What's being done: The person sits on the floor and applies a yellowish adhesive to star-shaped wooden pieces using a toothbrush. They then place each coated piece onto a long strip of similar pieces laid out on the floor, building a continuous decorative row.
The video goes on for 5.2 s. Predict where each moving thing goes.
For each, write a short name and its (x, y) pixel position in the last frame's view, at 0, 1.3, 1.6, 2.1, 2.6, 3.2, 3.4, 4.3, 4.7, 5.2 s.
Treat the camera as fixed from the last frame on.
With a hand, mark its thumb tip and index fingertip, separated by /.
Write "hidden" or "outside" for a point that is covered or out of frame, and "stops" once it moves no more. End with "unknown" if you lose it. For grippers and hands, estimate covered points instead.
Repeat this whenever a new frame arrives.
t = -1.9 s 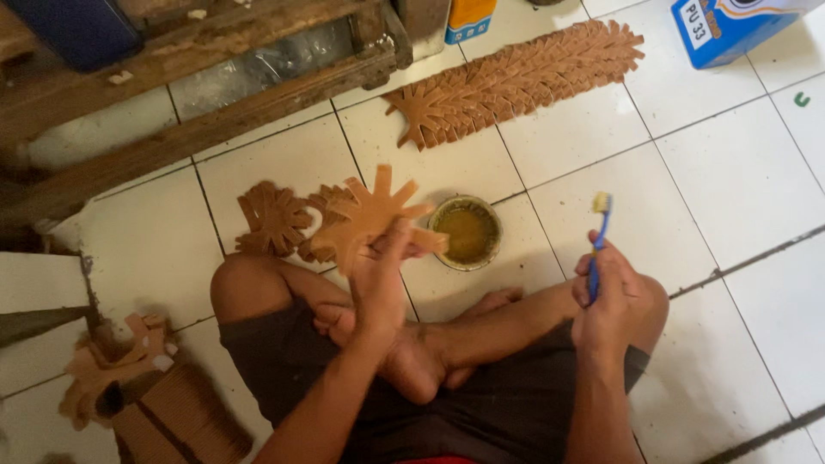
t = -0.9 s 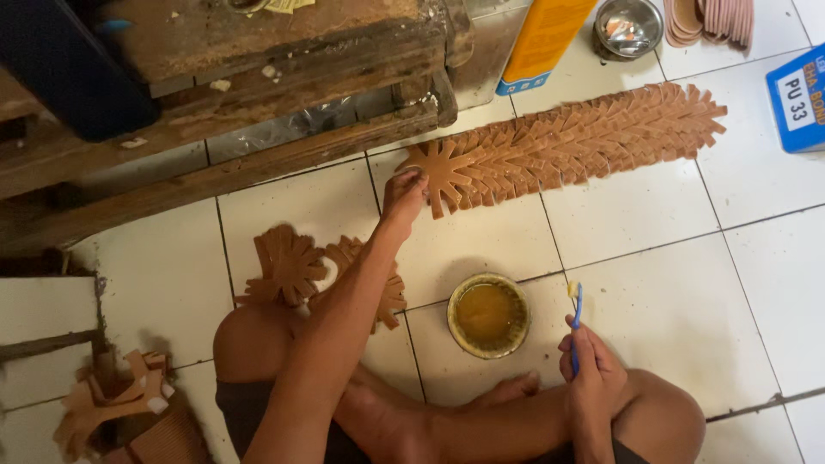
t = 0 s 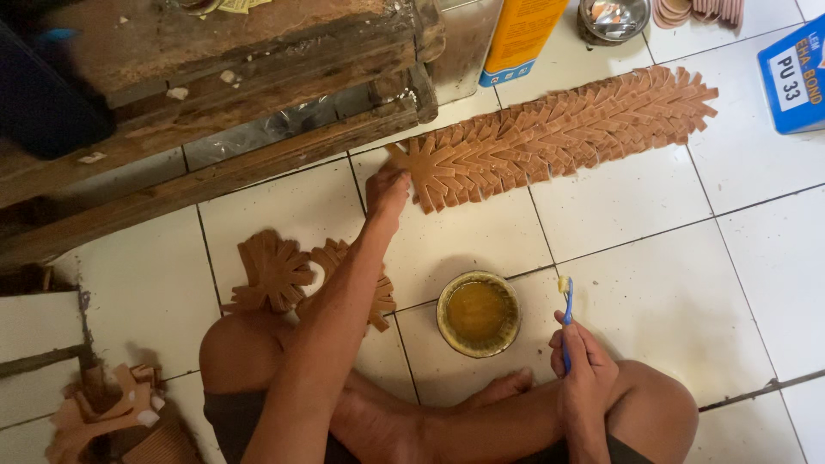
blue toothbrush: (567, 322) (483, 312) (567, 332) (514, 413) (514, 413) (544, 423) (514, 418) (555, 431) (581, 393) (513, 443)
tan star-shaped cutout: (273, 272) (257, 276) (222, 329) outside outside outside outside outside outside outside
left hand: (409, 169)/(412, 167) (284, 259)/(269, 256) (275, 286)/(276, 282) (423, 447)/(443, 403) (414, 450)/(438, 399) (427, 452)/(450, 405) (430, 455)/(454, 409) (423, 441)/(444, 412) outside/(427, 422) outside/(433, 453)
right hand: (570, 328)/(560, 315) (484, 318)/(487, 308) (575, 351)/(573, 337) (526, 438)/(528, 414) (527, 438)/(528, 417) (558, 446)/(554, 423) (525, 436)/(524, 410) (562, 449)/(560, 424) (590, 416)/(592, 389) (529, 455)/(531, 431)

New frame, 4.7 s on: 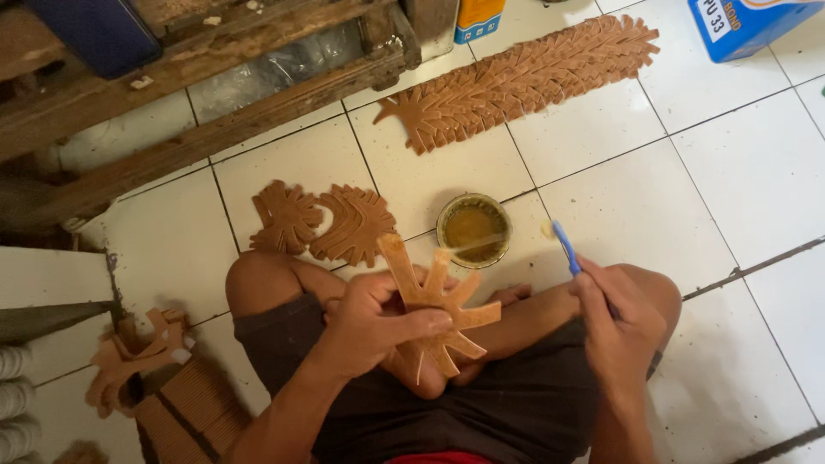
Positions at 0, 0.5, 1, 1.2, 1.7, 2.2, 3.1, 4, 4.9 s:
blue toothbrush: (572, 262) (520, 297) (581, 273) (531, 296) (538, 293) (570, 285) (532, 303) (603, 248) (516, 273)
tan star-shaped cutout: (433, 316) (432, 328) (429, 304) (440, 308) (437, 313) (424, 300) (425, 306) (381, 265) (421, 281)
left hand: (436, 318)/(446, 289) (446, 329)/(453, 320) (445, 305)/(456, 283) (456, 310)/(468, 285) (451, 314)/(464, 286) (441, 299)/(450, 276) (444, 302)/(456, 271) (409, 272)/(409, 251) (443, 294)/(448, 264)
right hand: (581, 278)/(580, 256) (534, 306)/(533, 282) (593, 285)/(590, 274) (544, 311)/(543, 289) (551, 307)/(547, 288) (582, 297)/(576, 279) (543, 314)/(540, 292) (615, 265)/(615, 251) (537, 291)/(537, 273)

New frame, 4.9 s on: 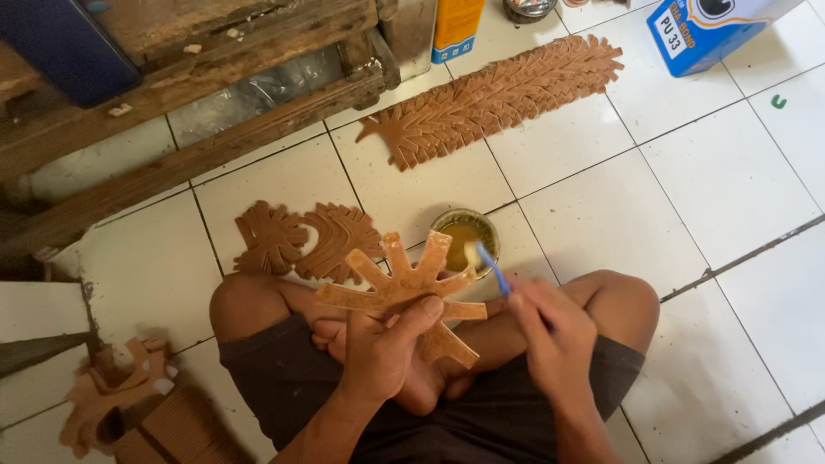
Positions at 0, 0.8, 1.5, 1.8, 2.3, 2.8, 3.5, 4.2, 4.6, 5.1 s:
blue toothbrush: (500, 280) (499, 294) (537, 264) (495, 284) (488, 291) (534, 248) (523, 246) (519, 248) (515, 248) (506, 248)
tan star-shaped cutout: (407, 291) (403, 276) (369, 266) (369, 262) (373, 260) (365, 246) (375, 149) (381, 138) stops
left hand: (429, 304)/(434, 273) (424, 284)/(424, 257) (416, 267)/(415, 238) (425, 261)/(424, 234) (424, 261)/(421, 234) (404, 253)/(415, 251) (367, 157)/(371, 164) (368, 147)/(372, 159) (369, 146)/(373, 160) (347, 192)/(341, 181)
right hand: (522, 296)/(520, 279) (519, 309)/(512, 293) (529, 292)/(522, 268) (505, 304)/(501, 286) (501, 304)/(495, 285) (541, 260)/(531, 254) (527, 254)/(522, 246) (525, 256)/(518, 250) (521, 256)/(514, 251) (513, 256)/(509, 247)

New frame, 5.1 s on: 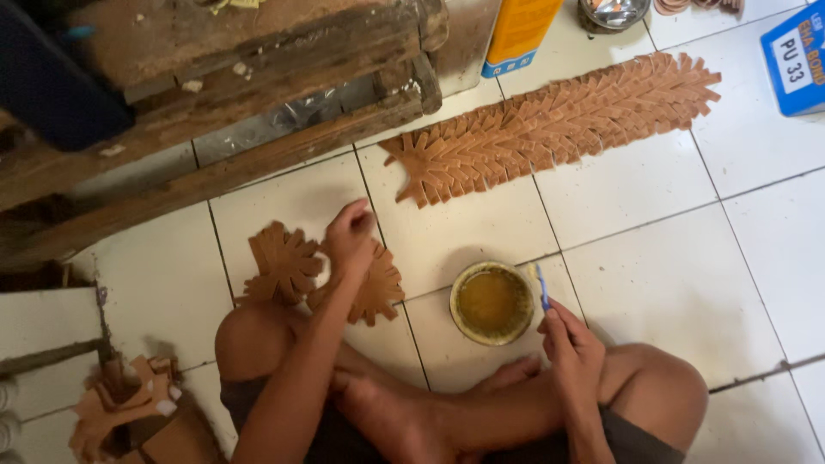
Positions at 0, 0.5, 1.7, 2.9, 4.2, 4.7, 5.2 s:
blue toothbrush: (545, 302) (533, 299) (705, 362) (582, 357) (599, 395) (533, 409) (546, 405)
tan star-shaped cutout with forked arm: (373, 280) (373, 280) (376, 341) outside (437, 426) (432, 432) (441, 431)
left hand: (373, 213)/(368, 200) (375, 279)/(365, 264) (399, 346)/(413, 339) (460, 452)/(476, 401) (453, 420)/(467, 395) (463, 445)/(478, 404) (465, 449)/(480, 414)
right hand: (552, 314)/(549, 299) (539, 312)/(536, 294) (718, 385)/(716, 367) (598, 384)/(593, 359) (614, 420)/(606, 391) (550, 432)/(548, 406) (572, 428)/(567, 409)

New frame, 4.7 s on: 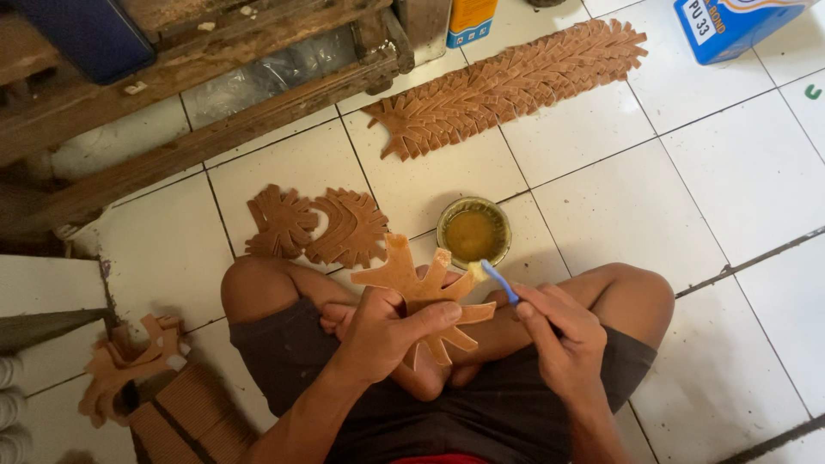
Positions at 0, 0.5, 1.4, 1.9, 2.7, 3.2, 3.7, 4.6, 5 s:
blue toothbrush: (508, 290) (519, 287) (528, 283) (492, 241) (521, 279) (534, 288) (516, 276) (541, 250) (538, 238)
tan star-shaped cutout with forked arm: (424, 302) (435, 302) (418, 277) (387, 277) (416, 254) (415, 261) (413, 240) (404, 237) (360, 225)
left hand: (451, 313)/(462, 285) (454, 319)/(464, 297) (436, 276)/(433, 250) (387, 274)/(406, 255) (423, 265)/(420, 227) (421, 267)/(426, 238) (435, 252)/(443, 236) (426, 249)/(438, 231) (404, 236)/(414, 229)
right hand: (523, 306)/(520, 284) (542, 301)/(536, 286) (539, 303)/(532, 284) (493, 244)/(492, 236) (534, 295)/(530, 275) (545, 297)/(541, 280) (530, 298)/(524, 283) (530, 273)/(519, 259) (540, 246)/(528, 232)

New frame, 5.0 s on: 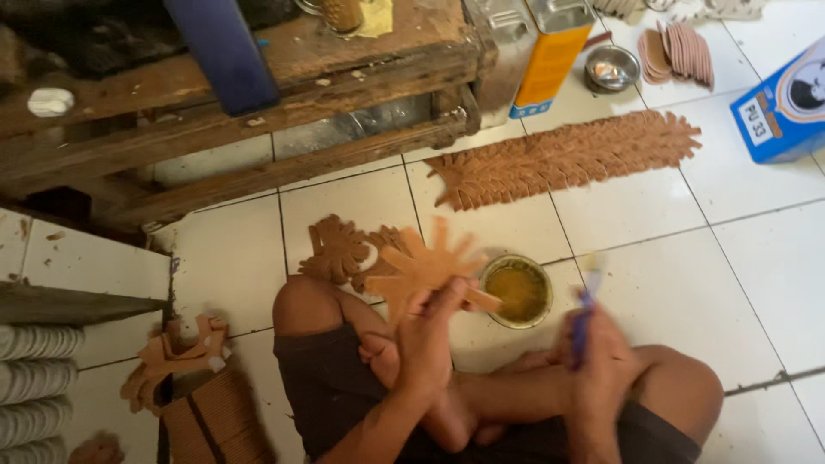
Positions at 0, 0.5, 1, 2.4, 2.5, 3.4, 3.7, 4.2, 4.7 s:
blue toothbrush: (585, 309) (523, 308) (526, 320) (598, 309) (597, 308) (503, 290) (405, 254) (394, 250) (402, 246)
tan star-shaped cutout with forked arm: (428, 271) (428, 262) (437, 261) (437, 181) (438, 182) (434, 172) stops
left hand: (456, 286)/(465, 281) (452, 275)/(462, 260) (459, 274)/(466, 260) (434, 189)/(437, 195) (433, 190)/(436, 196) (476, 279)/(483, 281) (403, 254)/(418, 250) (396, 249)/(405, 248) (402, 243)/(412, 238)
right hand: (587, 318)/(575, 302) (536, 329)/(532, 308) (540, 338)/(541, 321) (603, 313)/(593, 307) (601, 313)/(593, 308) (516, 300)/(511, 294) (451, 230)/(455, 228) outside outside

